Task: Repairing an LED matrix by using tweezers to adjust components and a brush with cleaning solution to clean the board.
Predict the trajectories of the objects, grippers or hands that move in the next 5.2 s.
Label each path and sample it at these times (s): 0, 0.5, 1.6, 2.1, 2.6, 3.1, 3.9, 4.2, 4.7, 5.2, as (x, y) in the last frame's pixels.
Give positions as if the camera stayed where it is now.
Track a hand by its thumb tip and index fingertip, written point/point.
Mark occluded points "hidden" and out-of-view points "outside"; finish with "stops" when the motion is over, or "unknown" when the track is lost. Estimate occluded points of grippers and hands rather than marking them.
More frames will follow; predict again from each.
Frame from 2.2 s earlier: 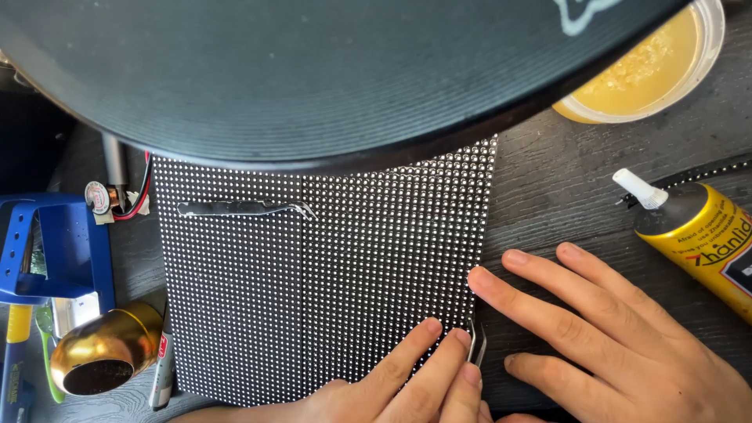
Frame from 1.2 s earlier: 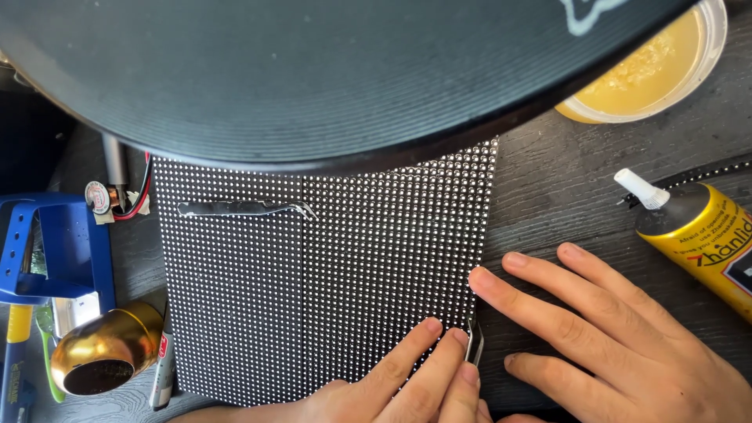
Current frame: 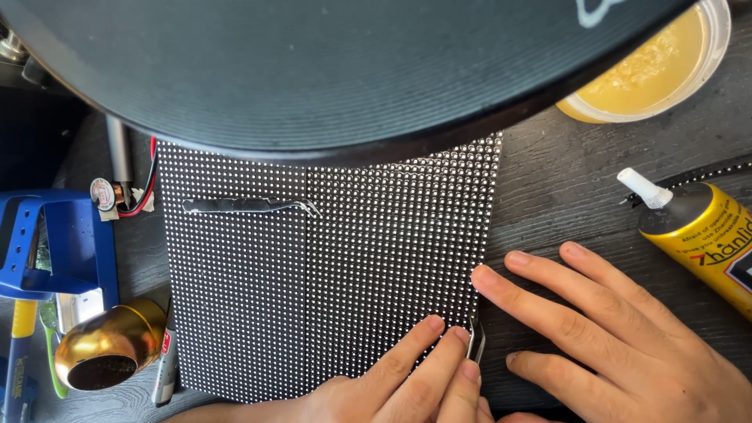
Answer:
silver curved-tip tweezers: (477, 347) (477, 348) (478, 347) (482, 346) (482, 347) (482, 345) (482, 347) (481, 346) (470, 365) (443, 346)
left hand: outside/(470, 366) outside/(470, 370) outside/(472, 367) outside/(476, 367) outside/(477, 370) (483, 417)/(476, 366) outside/(475, 372) (484, 421)/(477, 370) (471, 411)/(456, 361) (428, 352)/(433, 366)

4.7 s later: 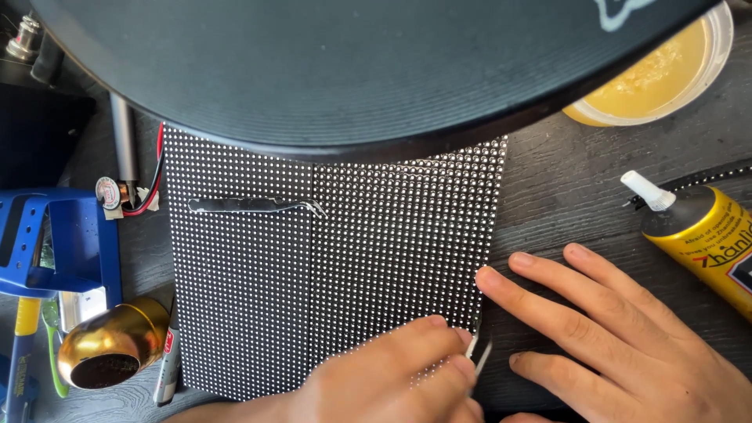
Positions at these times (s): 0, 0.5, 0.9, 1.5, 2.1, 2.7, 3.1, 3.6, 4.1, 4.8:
silver curved-tip tweezers: (477, 362) (453, 341) (449, 343) (448, 347) (446, 345) (445, 345) (447, 345) (446, 346) (446, 346) (450, 352)
left hand: (478, 408)/(463, 358) (438, 347)/(443, 361) (441, 360)/(439, 359) (442, 372)/(439, 361) (438, 381)/(437, 357) (437, 385)/(437, 361) (438, 387)/(437, 363) (438, 390)/(437, 362) (438, 390)/(437, 362) (442, 377)/(441, 368)
right hand: (510, 412)/(522, 360) (502, 410)/(519, 358) (493, 420)/(525, 364) stops

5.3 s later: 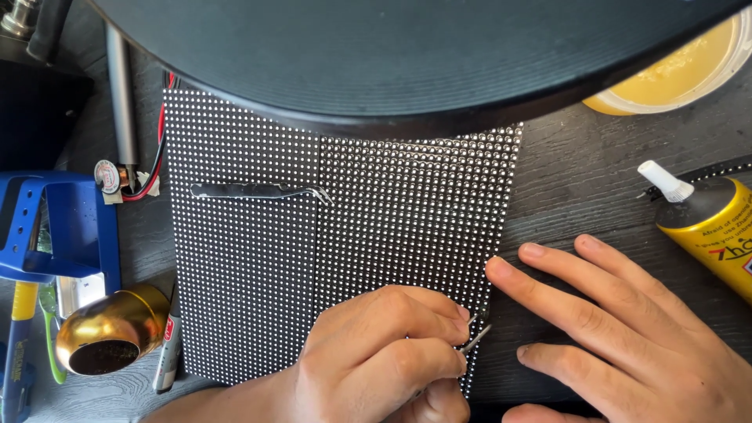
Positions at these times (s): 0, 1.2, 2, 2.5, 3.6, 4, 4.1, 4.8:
silver curved-tip tweezers: (468, 348) (465, 347) (464, 347) (463, 347) (462, 349) (456, 349) (460, 341) (486, 343)
left hand: (460, 375)/(455, 365) (458, 387)/(452, 361) (458, 384)/(452, 361) (456, 382)/(451, 361) (458, 380)/(446, 364) (445, 354)/(442, 367) (440, 362)/(452, 359) (483, 391)/(479, 358)
right hand: (499, 414)/(527, 357) (492, 416)/(525, 356) (492, 413)/(525, 356) (492, 413)/(525, 356) (490, 416)/(523, 356) (490, 416)/(528, 356) (493, 415)/(528, 355) (516, 401)/(543, 349)

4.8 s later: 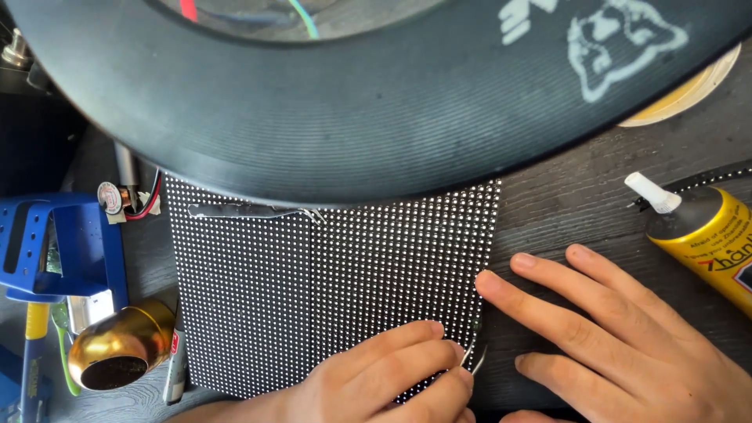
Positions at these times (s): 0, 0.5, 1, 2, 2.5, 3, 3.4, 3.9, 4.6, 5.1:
left hand: (469, 409)/(465, 376) (467, 383)/(464, 357) (469, 381)/(466, 356) (468, 381)/(465, 353) (467, 383)/(464, 358) (468, 383)/(466, 357) (471, 387)/(463, 359) (470, 385)/(462, 355) (469, 391)/(462, 361) (467, 394)/(459, 361)
right hand: (503, 418)/(532, 364) (537, 379)/(534, 363) (525, 384)/(532, 362) (503, 410)/(531, 362) stops

